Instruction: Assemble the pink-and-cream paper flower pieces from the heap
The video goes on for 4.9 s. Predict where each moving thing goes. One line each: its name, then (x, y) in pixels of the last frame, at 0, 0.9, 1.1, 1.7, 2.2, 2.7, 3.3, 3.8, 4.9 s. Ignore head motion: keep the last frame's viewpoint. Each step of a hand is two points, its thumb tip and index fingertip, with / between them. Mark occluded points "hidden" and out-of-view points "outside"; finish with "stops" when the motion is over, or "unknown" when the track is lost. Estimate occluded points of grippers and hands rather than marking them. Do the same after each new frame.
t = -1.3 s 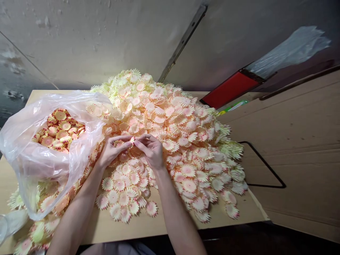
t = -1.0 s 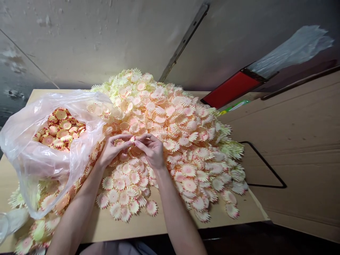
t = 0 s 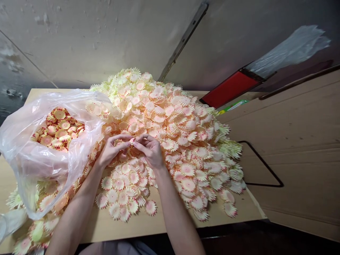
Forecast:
left hand: (132, 143)/(132, 139) (132, 145)/(133, 141) (133, 145)/(132, 141) (133, 143)/(130, 144) (132, 143)/(128, 145) (131, 143)/(128, 145) (132, 144)/(128, 145) (133, 145)/(129, 146) (134, 146)/(132, 146)

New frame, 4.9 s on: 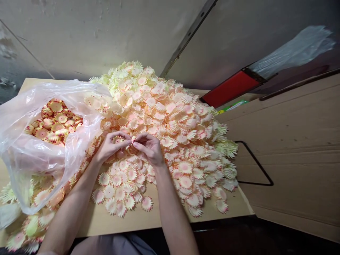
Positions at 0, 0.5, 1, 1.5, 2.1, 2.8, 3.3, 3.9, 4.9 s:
pink-and-cream paper flower stack: (133, 140) (132, 139) (132, 138) (132, 138) (132, 139) (130, 138) (123, 131) (129, 135) (125, 142)
pink-and-cream paper flower piece: hidden hidden hidden hidden hidden hidden (143, 156) (142, 135) hidden
left hand: (133, 142)/(130, 142) (130, 140)/(128, 139) (132, 141)/(130, 138) (132, 140)/(130, 138) (132, 141)/(129, 139) (128, 134)/(127, 138) (120, 129)/(120, 133) (124, 130)/(122, 133) (126, 132)/(122, 143)
right hand: (134, 144)/(136, 142) (132, 144)/(136, 141) (134, 142)/(139, 140) (134, 142)/(138, 140) (133, 142)/(138, 140) (134, 142)/(141, 140) (147, 157)/(154, 151) (148, 135)/(150, 136) (125, 146)/(129, 144)

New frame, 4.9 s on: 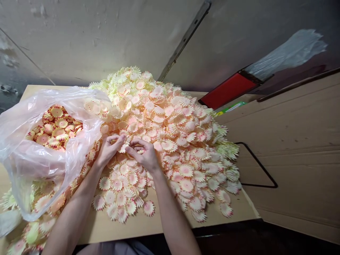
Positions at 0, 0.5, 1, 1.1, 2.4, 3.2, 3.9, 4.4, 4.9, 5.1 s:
pink-and-cream paper flower stack: (124, 146) (123, 139) (132, 141) (134, 140) (132, 139) (133, 141) (132, 140) (133, 140) (134, 143) (133, 144)
left hand: (125, 136)/(122, 146) (118, 132)/(119, 138) (129, 141)/(129, 137) (132, 143)/(131, 139) (128, 142)/(128, 135) (130, 144)/(130, 141) (131, 144)/(129, 146) (131, 144)/(129, 142) (135, 150)/(129, 143) (134, 149)/(129, 146)
right hand: (124, 149)/(129, 148) (130, 145)/(135, 151) (132, 142)/(136, 137) (132, 142)/(136, 136) (136, 139)/(137, 140) (133, 142)/(138, 131) (132, 141)/(131, 135) (133, 142)/(136, 136) (132, 143)/(135, 139) (131, 142)/(133, 138)

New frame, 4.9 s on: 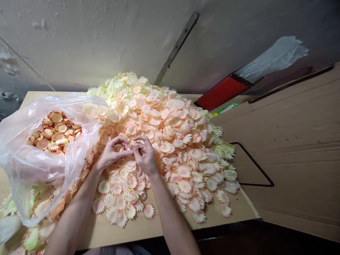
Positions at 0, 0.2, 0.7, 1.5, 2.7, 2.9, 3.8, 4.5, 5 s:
left hand: (133, 153)/(128, 146) (133, 152)/(127, 149) (127, 143)/(125, 141) (126, 141)/(125, 143) (129, 146)/(125, 145) (124, 140)/(125, 141) (134, 153)/(130, 152) (127, 143)/(124, 145) (125, 141)/(124, 139)
right hand: (130, 146)/(133, 142) (129, 145)/(132, 141) (130, 147)/(132, 135) (131, 146)/(134, 139) (128, 150)/(135, 133) (132, 144)/(135, 138) (130, 146)/(137, 144) (126, 157)/(132, 147) (132, 147)/(134, 138)

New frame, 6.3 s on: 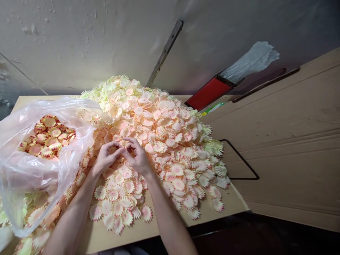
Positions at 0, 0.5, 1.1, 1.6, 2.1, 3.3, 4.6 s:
left hand: (126, 149)/(123, 150) (123, 146)/(121, 145) (120, 144)/(121, 142) (124, 148)/(123, 149) (126, 150)/(124, 150) (121, 145)/(119, 143) (125, 147)/(120, 153)
right hand: (121, 150)/(123, 141) (127, 146)/(126, 138) (126, 146)/(130, 137) (126, 147)/(129, 142) (126, 148)/(127, 142) (127, 146)/(128, 138) (126, 147)/(125, 138)

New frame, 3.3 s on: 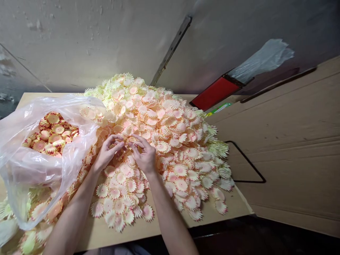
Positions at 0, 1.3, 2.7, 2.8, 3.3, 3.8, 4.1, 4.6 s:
left hand: (124, 143)/(122, 141) (128, 146)/(123, 151) (127, 149)/(127, 148) (127, 149)/(127, 147) (124, 143)/(122, 140) (124, 143)/(125, 142) (128, 148)/(128, 147) (126, 144)/(121, 147)

